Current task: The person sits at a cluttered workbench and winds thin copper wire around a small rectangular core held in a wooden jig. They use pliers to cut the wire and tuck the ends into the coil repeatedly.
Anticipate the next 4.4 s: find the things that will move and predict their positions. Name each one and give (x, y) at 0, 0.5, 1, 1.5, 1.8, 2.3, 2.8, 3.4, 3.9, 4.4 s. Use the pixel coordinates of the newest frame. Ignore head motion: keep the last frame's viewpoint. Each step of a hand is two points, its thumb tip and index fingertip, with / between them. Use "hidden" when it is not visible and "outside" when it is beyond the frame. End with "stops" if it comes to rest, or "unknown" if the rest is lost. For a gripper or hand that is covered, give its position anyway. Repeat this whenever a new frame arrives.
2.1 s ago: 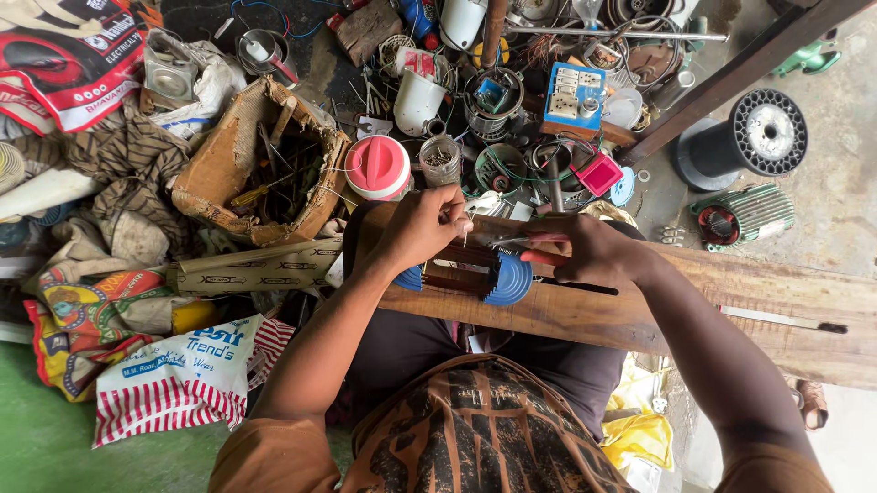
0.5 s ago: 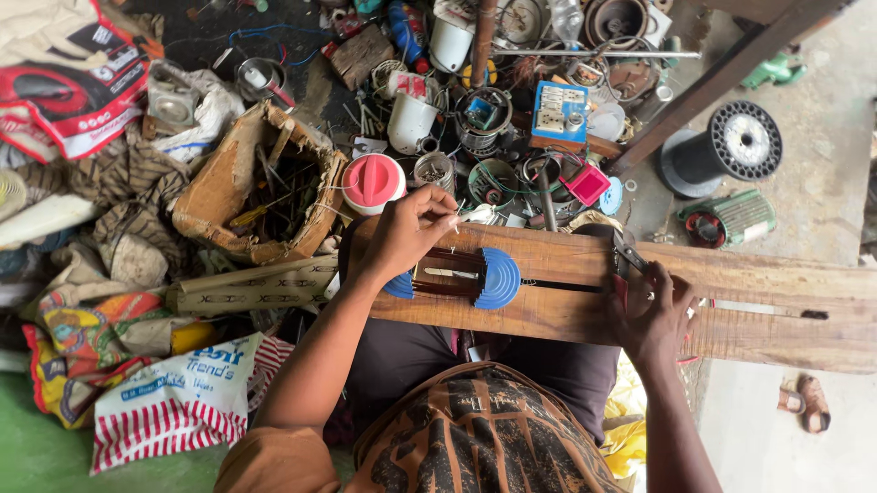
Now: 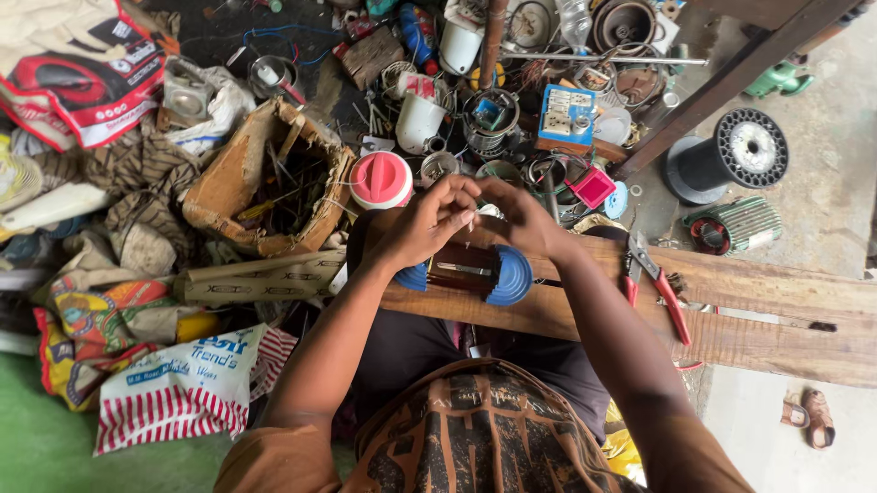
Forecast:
thin white tying thread: (471, 219) (441, 218) (462, 256) (458, 261) (453, 266) (453, 278) (459, 279) (454, 283) (459, 283) (461, 284)
left hand: (469, 214)/(473, 195) (425, 194)/(419, 188) (439, 263)/(442, 256) (431, 271)/(442, 265) (433, 273)/(443, 268) (444, 281)/(447, 272) (444, 277)/(461, 282) (446, 276)/(454, 268) (449, 276)/(468, 279) (447, 277)/(463, 282)
right hand: (485, 221)/(476, 190) (488, 240)/(483, 232) (481, 250)/(477, 243) (473, 256)/(468, 251) (471, 264)/(466, 260) (468, 273)/(460, 267) stops

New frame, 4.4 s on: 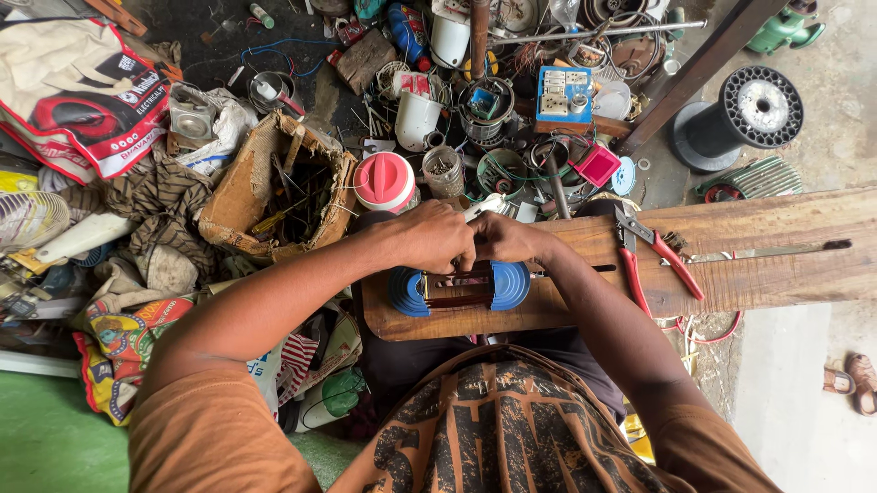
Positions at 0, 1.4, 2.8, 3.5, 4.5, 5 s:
thin white tying thread: (459, 271) hidden hidden (464, 259) (456, 255) (450, 256)
left hand: (444, 266)/(461, 269) (447, 264)/(449, 241) (457, 275)/(438, 265) (455, 264)/(447, 258) (452, 254)/(454, 251) (452, 267)/(446, 249)
right hand: (468, 265)/(457, 258) (464, 262)/(454, 258) (459, 269)/(453, 265) (452, 249)/(452, 247) (458, 264)/(461, 239) (464, 262)/(473, 230)

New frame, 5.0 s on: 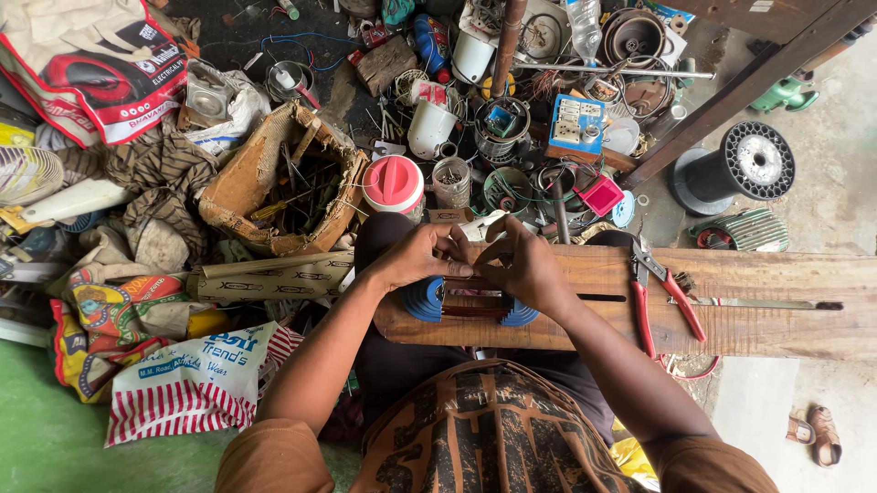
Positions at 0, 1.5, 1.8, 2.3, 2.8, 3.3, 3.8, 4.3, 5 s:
thin white tying thread: (467, 263) (471, 259) (476, 265) (481, 278) (484, 270) (478, 275) (477, 264) (475, 261) (477, 271)
left hand: (468, 274)/(464, 256) (465, 253)/(464, 224) (474, 266)/(467, 259) (472, 259)/(466, 256) (475, 249)/(468, 260) (471, 253)/(462, 264) (481, 259)/(478, 264) (479, 251)/(476, 262) (473, 272)/(485, 258)
right hand: (480, 271)/(493, 241) (482, 262)/(478, 258) (480, 261)/(479, 258) (504, 295)/(507, 289) (500, 263)/(499, 272) (495, 274)/(493, 279) (485, 256)/(483, 259) (483, 258)/(482, 259) (481, 265)/(479, 267)

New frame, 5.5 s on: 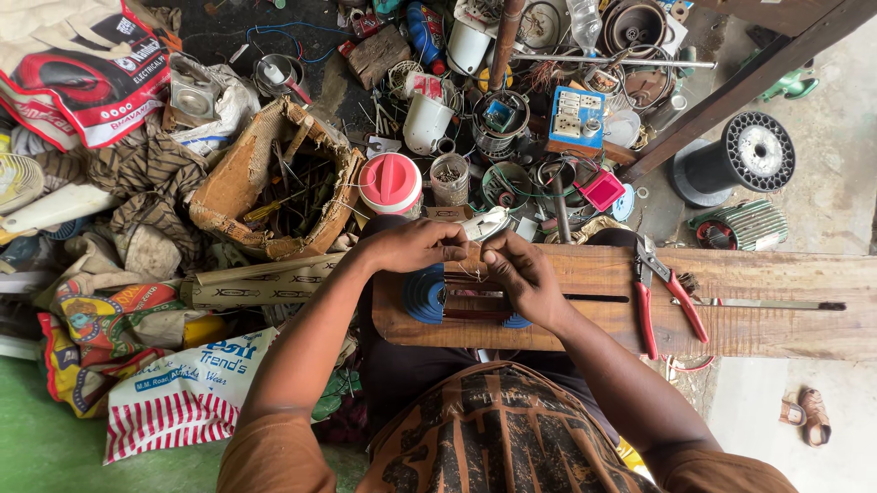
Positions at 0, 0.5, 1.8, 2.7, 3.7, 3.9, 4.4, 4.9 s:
left hand: (467, 266)/(470, 253) (475, 263)/(481, 260) (481, 277)/(470, 271) (469, 276)/(474, 268) (478, 284)/(478, 269) (480, 286)/(478, 269) (481, 286)/(482, 274) (474, 280)/(475, 266)

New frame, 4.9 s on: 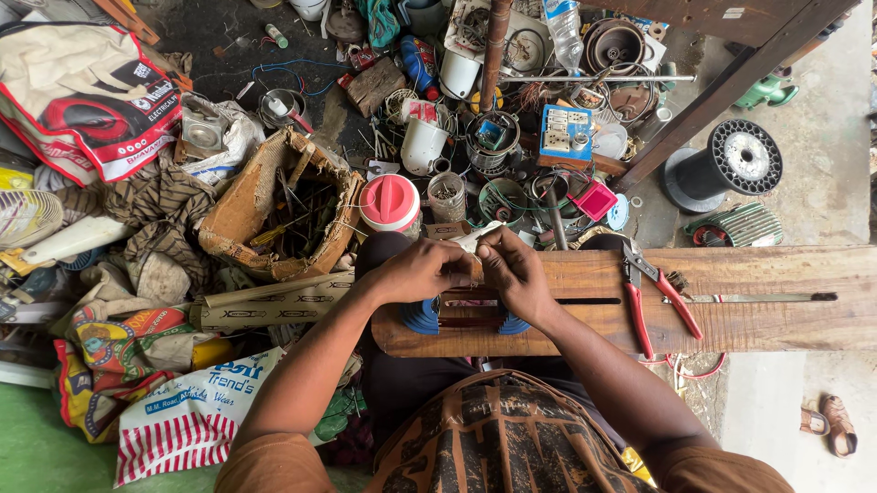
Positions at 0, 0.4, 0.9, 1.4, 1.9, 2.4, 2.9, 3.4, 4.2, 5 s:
thin white tying thread: (473, 273) (471, 275) (470, 281) (477, 274) (477, 264) (478, 262) (475, 267) (488, 259) (477, 268) (474, 275)
right hand: (482, 249)/(483, 255) (483, 250)/(484, 256) (474, 251)/(474, 258) (484, 245)/(484, 252) (493, 241)/(492, 249) (498, 256)/(497, 261) (487, 247)/(486, 255) (506, 243)/(507, 250) (511, 227)/(507, 228) (637, 334)/(665, 278)

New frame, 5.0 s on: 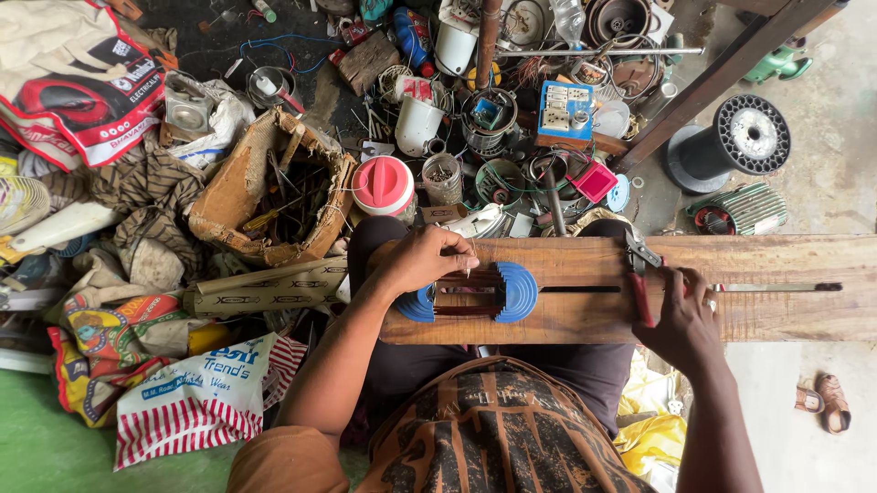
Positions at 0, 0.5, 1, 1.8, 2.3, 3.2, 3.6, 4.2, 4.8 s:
red-handled cutting pliers: (647, 274) (657, 272) (659, 282) (535, 267) (523, 263) (530, 261) (610, 246) (683, 262) (686, 257)
thin white tying thread: (469, 266) (467, 255) (474, 267) (464, 263) (467, 259) (465, 256) (464, 256) (453, 256) (443, 228)
left hand: (475, 264)/(471, 262) (459, 252)/(460, 248) (466, 273)/(463, 265) (467, 258)/(466, 258) (468, 258)/(466, 260) (466, 246)/(468, 250) (463, 243)/(466, 248) (453, 234)/(458, 244) (415, 228)/(419, 217)
right hand: (634, 323)/(664, 266) (653, 308)/(657, 294) (666, 324)/(668, 307) (573, 287)/(534, 249) (565, 280)/(521, 251) (575, 280)/(531, 248) (615, 289)/(620, 238) (632, 299)/(707, 250) (468, 229)/(469, 229)

